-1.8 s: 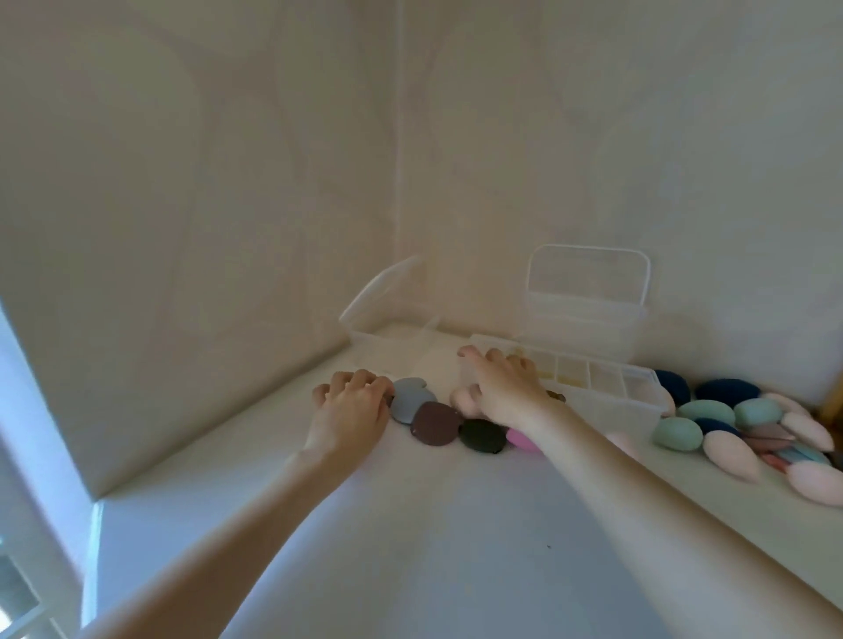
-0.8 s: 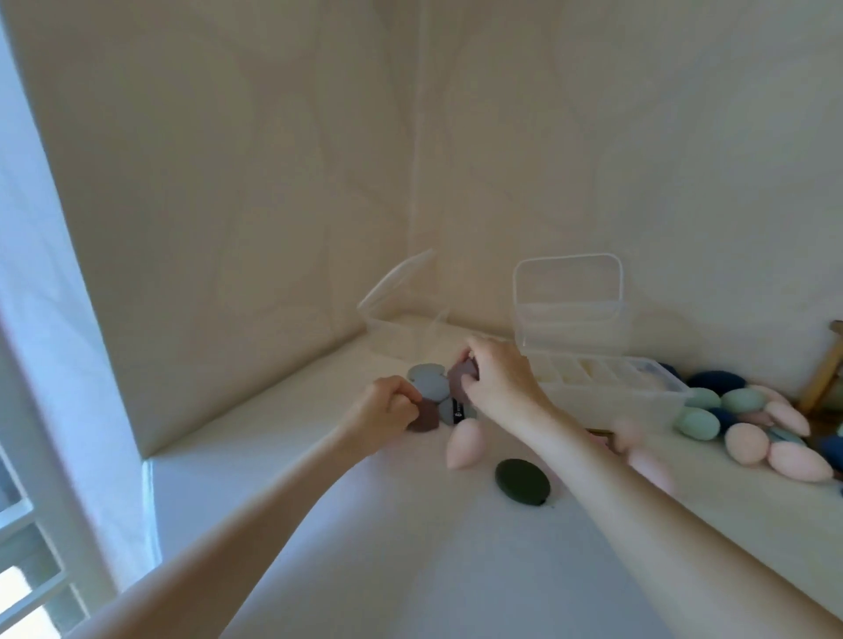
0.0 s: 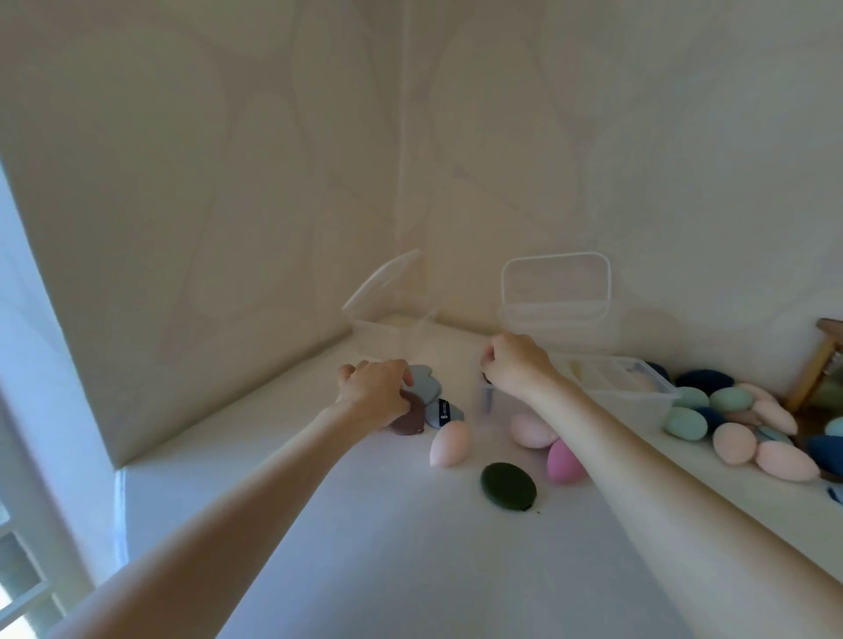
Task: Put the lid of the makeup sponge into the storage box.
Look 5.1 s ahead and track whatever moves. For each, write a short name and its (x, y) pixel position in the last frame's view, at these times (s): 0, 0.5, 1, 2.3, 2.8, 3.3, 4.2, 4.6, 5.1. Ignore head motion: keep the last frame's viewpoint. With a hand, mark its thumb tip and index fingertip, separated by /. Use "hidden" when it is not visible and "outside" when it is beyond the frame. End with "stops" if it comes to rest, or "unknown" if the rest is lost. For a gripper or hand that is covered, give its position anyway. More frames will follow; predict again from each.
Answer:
brown round puff: (487, 395) (489, 398) (492, 397) (493, 397) (498, 404) (502, 414) hidden hidden hidden
brown round puff: (408, 414) (475, 367) (523, 348) (534, 354) (535, 370) (515, 399) (493, 417) (503, 406) (507, 404)
dark green round puff: (508, 486) (508, 486) (508, 486) (508, 486) (508, 486) (508, 486) (505, 487) (518, 363) (503, 396)
pale pink teardrop sponge: (532, 430) (532, 430) (532, 430) (532, 430) (532, 430) (551, 468) (538, 465) stops
hot pink teardrop sponge: (565, 461) (565, 461) (565, 461) (565, 461) (565, 461) (593, 486) (603, 482) stops
left hand: (396, 392)/(408, 375) (470, 342)/(472, 333) (502, 368)/(508, 376) (496, 377)/(491, 366) (490, 380)/(501, 394) (506, 391)/(504, 394) (456, 381)/(503, 398) (465, 381)/(495, 391) (470, 397)/(502, 389)
right hand: (495, 361)/(488, 375) (481, 346)/(477, 337) (536, 334)/(540, 326) (544, 336)/(547, 332) (555, 355)/(548, 342) (514, 361)/(520, 366) (525, 464)/(469, 459) (529, 364)/(523, 347) (508, 381)/(508, 385)

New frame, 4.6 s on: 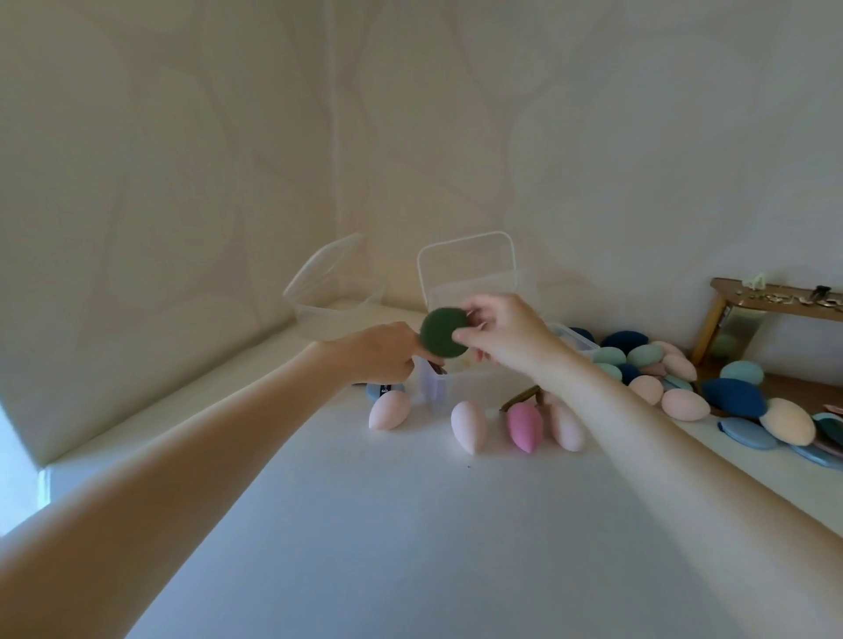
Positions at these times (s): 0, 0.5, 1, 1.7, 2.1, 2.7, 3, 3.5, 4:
dark green round puff: (445, 332) (437, 366) (449, 366) stops
blue puff with black ribbon: (383, 391) (383, 391) (383, 391) (385, 361) (400, 377) (425, 331) (490, 331) (465, 365) (450, 386)
left hand: (401, 355)/(432, 362) (406, 369)/(438, 360) (362, 352)/(375, 355) (385, 345)/(392, 339) (432, 358)/(449, 364) (427, 309)/(447, 300) (434, 330)/(442, 337) (435, 353)/(444, 345) (431, 349)/(435, 360)
right hand: (455, 332)/(448, 316) (441, 351)/(443, 355) (468, 350)/(454, 358) (476, 343)/(440, 355) (480, 345)/(441, 353) (458, 312)/(439, 307) (501, 317)/(506, 310) (470, 347)/(461, 361) (424, 362)/(445, 368)

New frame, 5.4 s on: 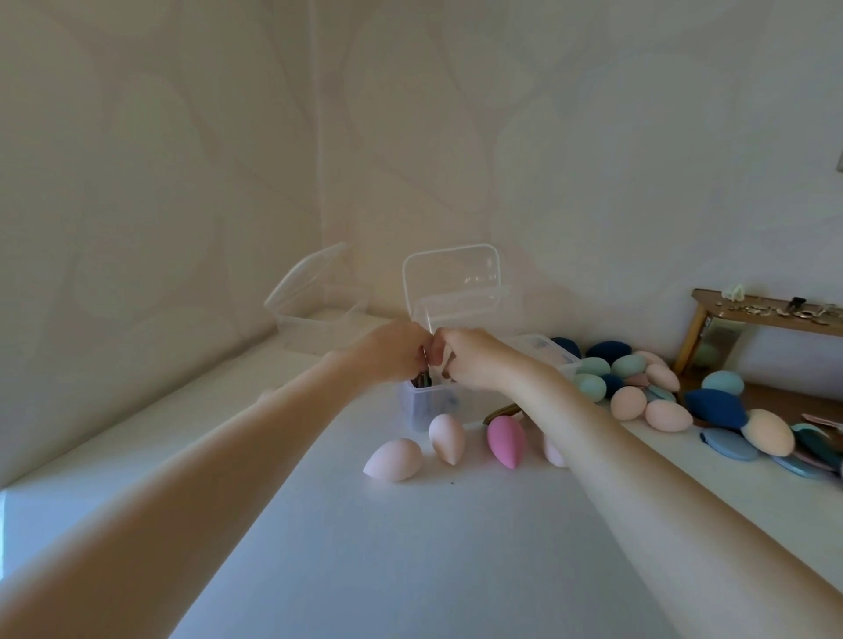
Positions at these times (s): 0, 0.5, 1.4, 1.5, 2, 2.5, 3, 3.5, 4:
gray-blue round puff: (340, 388) (340, 388) (424, 321) (452, 316) (440, 374) (451, 387) (449, 385) (448, 382) hidden
left hand: (413, 351)/(423, 360) (358, 337)/(380, 337) (410, 310)/(413, 306) (420, 323)/(428, 315) (430, 358)/(430, 361) (443, 367)/(429, 368) (452, 369)/(434, 374) (441, 351)/(446, 354) (436, 369)/(455, 380)
right hand: (450, 356)/(430, 368) (471, 356)/(429, 358) (424, 317)/(425, 301) (455, 313)/(461, 294) (443, 354)/(433, 348) (461, 360)/(455, 365) (466, 357)/(449, 359) (457, 370)/(450, 374) (541, 370)/(510, 400)

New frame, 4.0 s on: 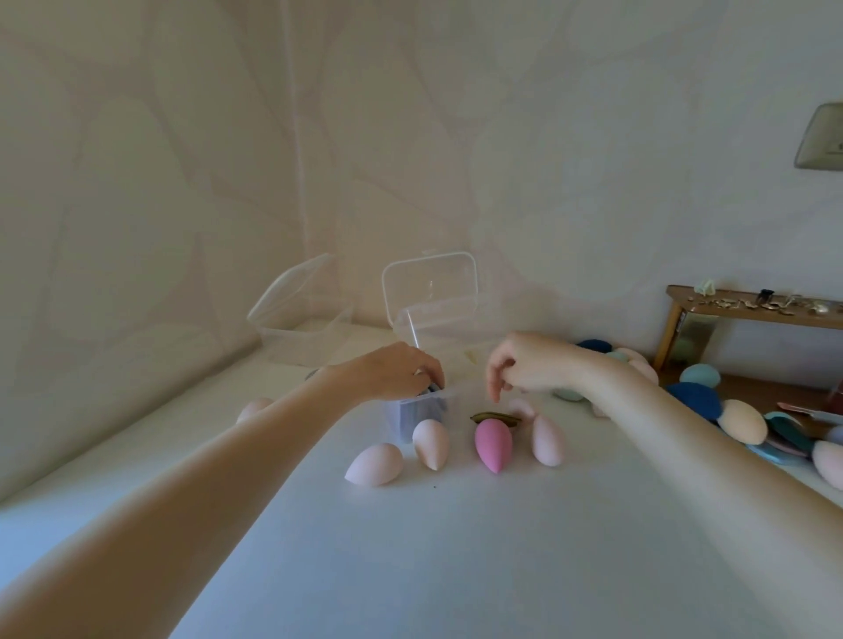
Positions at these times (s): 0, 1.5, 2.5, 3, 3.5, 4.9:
olive-brown flat puff: (495, 418) (441, 380) stops
gray-blue round puff: (323, 384) (323, 384) (323, 384) (321, 371) (319, 375) (461, 359)
left hand: (417, 374)/(437, 384) (417, 372)/(425, 357) (332, 361)/(335, 348) (341, 383)/(327, 377) (321, 366)/(317, 365) (425, 374)/(444, 368)
right hand: (518, 371)/(489, 402) (457, 375)/(431, 366) (423, 342)/(381, 340) (438, 339)/(407, 349) (462, 344)/(423, 346) (471, 354)/(457, 338)

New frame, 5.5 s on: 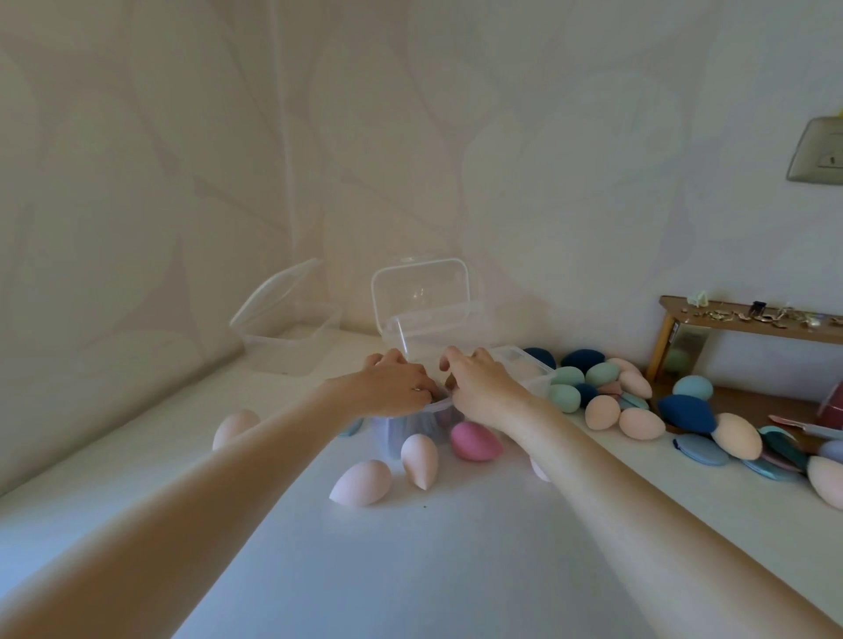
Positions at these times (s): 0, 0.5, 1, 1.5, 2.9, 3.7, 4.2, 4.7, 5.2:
blue puff with light blue ribbon: (350, 428) (350, 428) (350, 428) (350, 428) (458, 351) (442, 390) stops
dusty pink flat puff: (610, 389) (610, 389) (610, 389) (610, 389) (610, 389) (610, 389) (595, 369) (579, 347) (561, 324)
left hand: (426, 385)/(448, 394) (428, 383)/(431, 385) (429, 378)/(428, 396) (420, 384)/(420, 380) (413, 368)/(424, 356) (416, 390)/(437, 375) (459, 379)/(480, 370) (524, 369)/(541, 365) (444, 352)/(460, 361)
right hand: (468, 387)/(443, 372) (473, 386)/(448, 384) (467, 388)/(443, 387) (466, 388)/(429, 380) (468, 344)/(474, 334) (468, 388)/(446, 388) (531, 398)/(506, 380) (596, 387)/(613, 380) (553, 321)/(543, 325)

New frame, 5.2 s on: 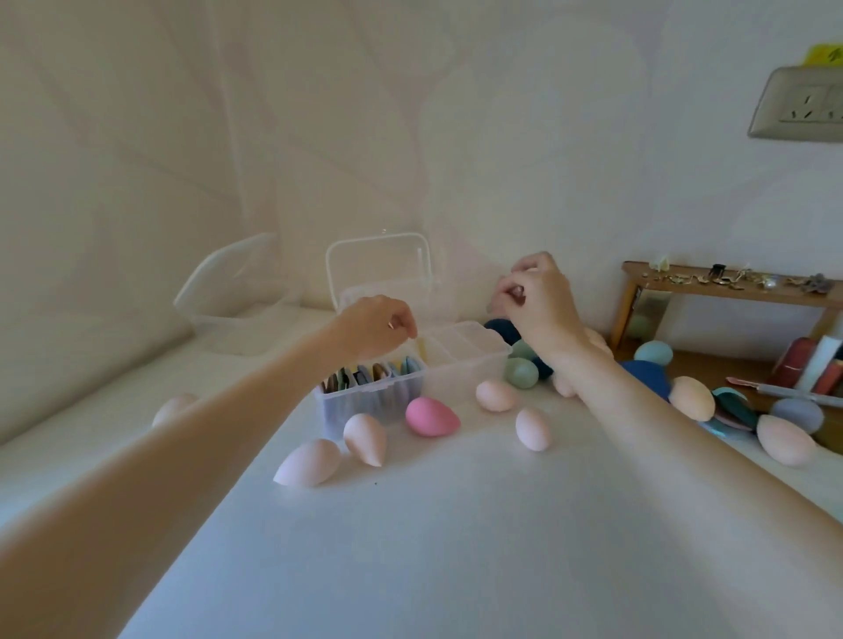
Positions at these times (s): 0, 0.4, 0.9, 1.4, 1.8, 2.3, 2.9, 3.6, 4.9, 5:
dusty pink flat puff: (518, 292) (422, 312) (409, 343) (400, 368) (401, 371) (405, 371) hidden hidden hidden hidden
left hand: (398, 326)/(416, 335) (387, 346)/(409, 350) (388, 350)/(403, 359) (386, 353)/(392, 365) (388, 355)/(409, 372) (389, 343)/(403, 341) (480, 346)/(497, 344) (474, 342)/(493, 349) (406, 336)/(427, 331) (418, 332)/(437, 331)
right hand: (509, 290)/(501, 294) (412, 310)/(411, 302) (399, 347)/(399, 343) (404, 355)/(390, 359) (412, 357)/(415, 375) (411, 343)/(406, 357) (577, 363)/(584, 341) (575, 376)/(571, 350) (456, 316)/(437, 325) (500, 294)/(480, 301)

